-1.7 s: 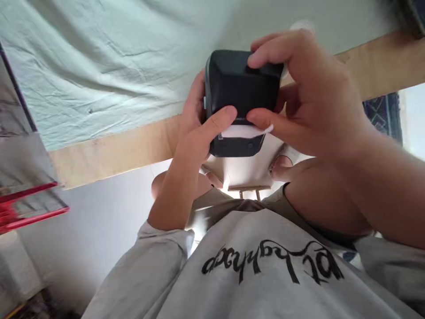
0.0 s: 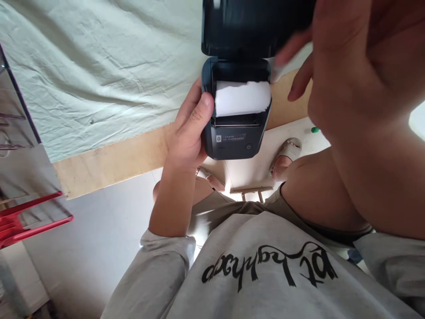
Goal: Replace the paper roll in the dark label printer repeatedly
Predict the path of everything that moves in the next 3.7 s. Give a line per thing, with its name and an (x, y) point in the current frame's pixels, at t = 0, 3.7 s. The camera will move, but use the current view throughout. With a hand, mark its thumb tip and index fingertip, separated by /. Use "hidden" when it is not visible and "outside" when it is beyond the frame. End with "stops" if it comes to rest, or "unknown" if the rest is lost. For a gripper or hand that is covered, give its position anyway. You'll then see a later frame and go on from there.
thin white paper roll with wide core: (242, 97) (321, 13)

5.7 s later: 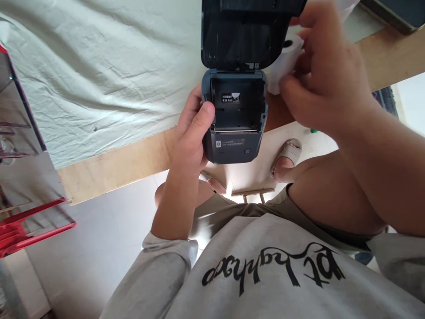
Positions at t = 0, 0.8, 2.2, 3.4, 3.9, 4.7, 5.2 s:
dark label printer: (234, 111) (235, 113) (236, 113) (233, 103) (225, 103) (233, 105) (232, 111)
thick white paper roll with narrow core: (284, 62) (268, 90) (241, 135) (229, 139) (224, 133) (236, 100) (239, 112)
left hand: (203, 100)/(222, 80) (215, 104)/(222, 82) (235, 142)/(205, 69) (189, 92)/(232, 95) (191, 96)/(207, 112) (209, 102)/(224, 86) (212, 102)/(230, 94)
right hand: (298, 81)/(284, 27) (276, 116)/(275, 63) (282, 95)/(277, 45) (262, 119)/(253, 54) (247, 135)/(244, 48) (275, 78)/(255, 69) (255, 117)/(237, 78)

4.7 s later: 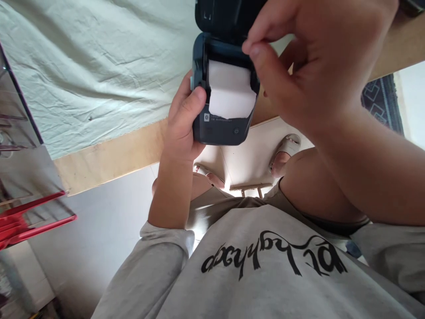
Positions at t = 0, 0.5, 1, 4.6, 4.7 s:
dark label printer: (226, 87) (225, 94) (217, 91) (223, 93) (223, 93)
thin white paper roll with wide core: (321, 21) (321, 21) (321, 21) (238, 56) (233, 59)
thick white paper roll with narrow core: (230, 84) (233, 96) (301, 44) hidden hidden
left hand: (200, 83)/(217, 67) (203, 84)/(223, 76) (201, 85)/(207, 72) (201, 85)/(212, 72) (200, 87)/(210, 70)
right hand: (267, 54)/(249, 48) (248, 100)/(230, 58) (276, 76)/(283, 34) (246, 87)/(248, 40) (239, 88)/(246, 41)

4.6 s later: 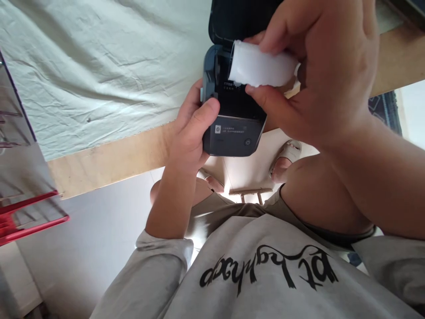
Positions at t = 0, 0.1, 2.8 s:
thin white paper roll with wide core: (263, 66) (257, 69) (239, 128)
left hand: (214, 93)/(225, 79) (212, 95)/(224, 77) (232, 126)/(210, 61)
right hand: (263, 97)/(267, 48) (254, 97)/(264, 49) (350, 7)/outside

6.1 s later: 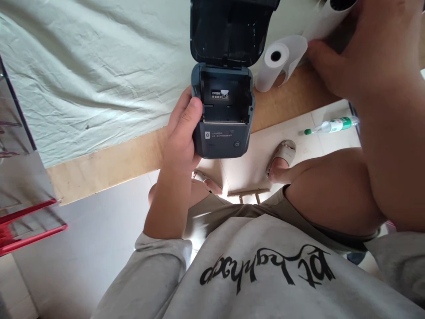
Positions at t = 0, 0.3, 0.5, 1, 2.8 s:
thin white paper roll with wide core: (330, 18) (334, 26) (334, 26) hidden hidden
thick white paper roll with narrow core: (274, 66) (274, 66) (271, 65) (297, 38) (226, 123)
left hand: (191, 93)/(215, 77) (194, 93)/(218, 75) (194, 92)/(217, 80) (190, 91)/(211, 77) (219, 142)/(193, 70)
right hand: (322, 47)/outside (304, 71)/outside (270, 85)/(264, 46) (298, 69)/(283, 12) (271, 78)/(267, 27)

